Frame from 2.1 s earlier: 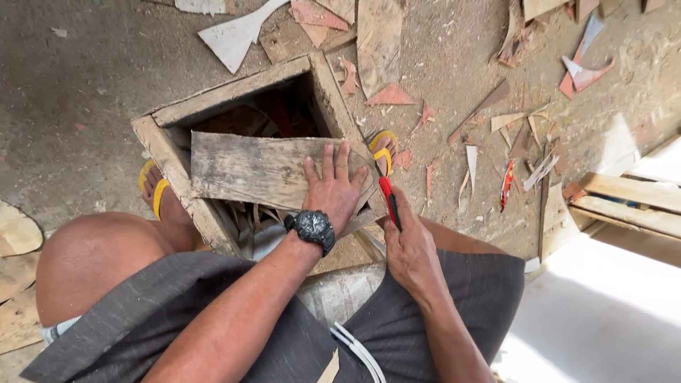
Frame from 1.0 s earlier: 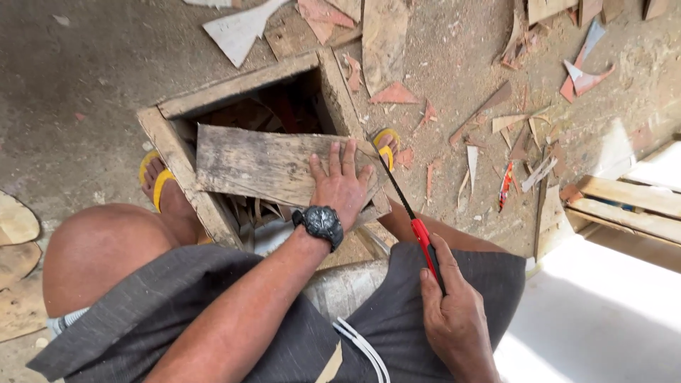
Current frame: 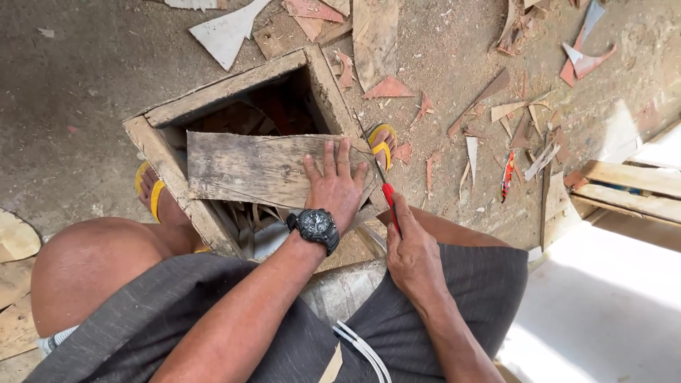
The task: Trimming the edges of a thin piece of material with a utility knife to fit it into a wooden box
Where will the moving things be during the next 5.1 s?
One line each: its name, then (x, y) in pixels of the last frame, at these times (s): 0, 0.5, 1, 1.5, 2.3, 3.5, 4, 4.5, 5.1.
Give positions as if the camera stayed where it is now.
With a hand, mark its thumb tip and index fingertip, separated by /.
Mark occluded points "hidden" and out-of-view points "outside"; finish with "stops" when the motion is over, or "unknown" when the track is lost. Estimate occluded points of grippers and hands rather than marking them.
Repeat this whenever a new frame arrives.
thin weathered plywood board: (279, 170) (279, 169) (278, 168) (277, 167) (283, 164) (280, 190) stops
red and black handled saw knife: (387, 193) (410, 227) (393, 194) (384, 185) (391, 180) (384, 174) (398, 197) (404, 198) (408, 205)
left hand: (349, 199)/(361, 163) (342, 183)/(360, 159) (341, 188)/(359, 160) (356, 203)/(360, 163) (345, 179)/(350, 136) (349, 171)/(326, 146) (353, 169)/(329, 144) (353, 172)/(329, 147) (355, 169)/(327, 150)
right hand: (389, 222)/(392, 188) (414, 265)/(417, 224) (398, 230)/(399, 194) (384, 217)/(386, 181) (396, 207)/(396, 175) (394, 203)/(391, 170) (410, 236)/(410, 199) (409, 230)/(412, 196) (425, 246)/(424, 205)

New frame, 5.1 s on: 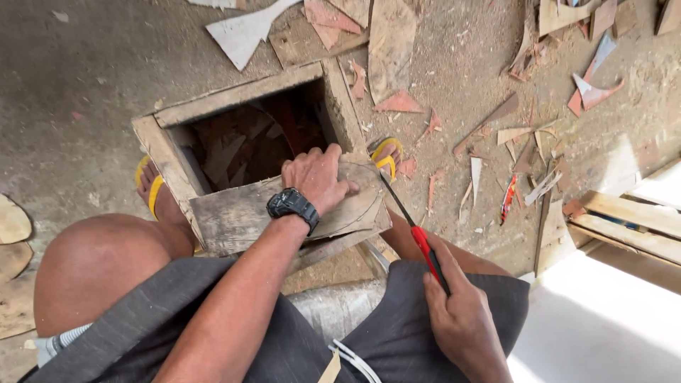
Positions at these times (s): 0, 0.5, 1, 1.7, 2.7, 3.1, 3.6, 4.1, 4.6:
thin weathered plywood board: (287, 207) (295, 214) (296, 213) (296, 219) (299, 223) (299, 222) (299, 222) (302, 229) (302, 229)
red and black handled saw knife: (417, 234) (426, 245) (403, 206) (402, 211) (422, 235) (431, 255) (408, 221) (401, 218) (424, 242)
right hand: (432, 278)/(433, 235) (438, 289)/(441, 245) (411, 248)/(413, 206) (410, 245)/(411, 206) (435, 279)/(437, 237) (447, 299)/(449, 255) (416, 256)/(418, 219) (406, 245)/(404, 209) (432, 278)/(435, 236)

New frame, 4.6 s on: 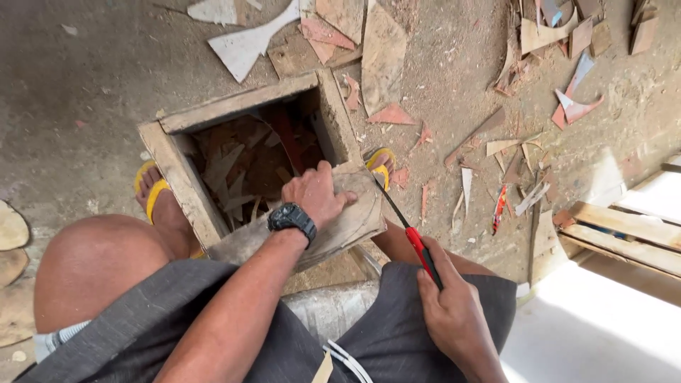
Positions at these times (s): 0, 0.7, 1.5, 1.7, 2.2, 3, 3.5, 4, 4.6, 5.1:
thin weathered plywood board: (294, 227) (301, 221) (302, 221) (298, 222) (305, 220) (298, 219) (305, 215) (303, 223) stops
red and black handled saw knife: (412, 235) (392, 204) (416, 229) (417, 239) (396, 205) (388, 206) (409, 219) (395, 210) (388, 196) (394, 206)
left hand: (356, 189)/(326, 177) (364, 187)/(331, 171) (361, 182)/(332, 178) (361, 182)/(333, 177) (362, 185)/(334, 178) (369, 181)/(335, 168) (367, 180)/(340, 166) (367, 179)/(336, 167) (368, 181)/(337, 170) (371, 184)/(341, 172)
right hand: (419, 269)/(422, 229) (400, 241)/(401, 203) (428, 271)/(428, 232) (432, 282)/(432, 240) (405, 244)/(406, 206) (397, 245)/(402, 208) (416, 260)/(421, 225) (404, 249)/(406, 211) (395, 225)/(398, 194) (402, 244)/(404, 208)

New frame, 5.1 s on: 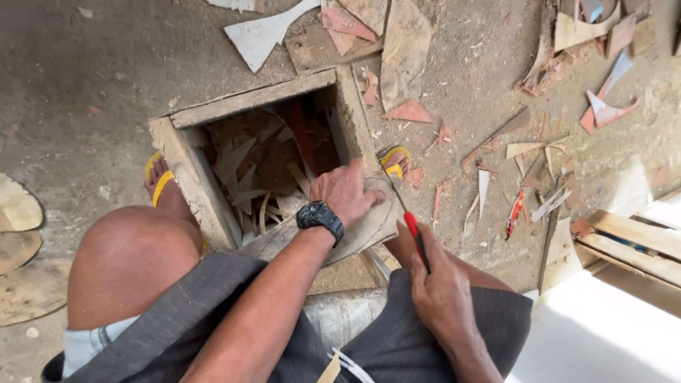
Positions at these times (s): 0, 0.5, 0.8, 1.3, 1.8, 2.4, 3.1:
red and black handled saw knife: (410, 220) (431, 253) (399, 202) (431, 255) (427, 252) (441, 276) (441, 261)
right hand: (415, 260)/(420, 222) (440, 301)/(444, 258) (405, 236)/(405, 202) (443, 300)/(447, 256) (437, 298)/(441, 256) (452, 321)/(456, 275) (454, 309)/(457, 266)

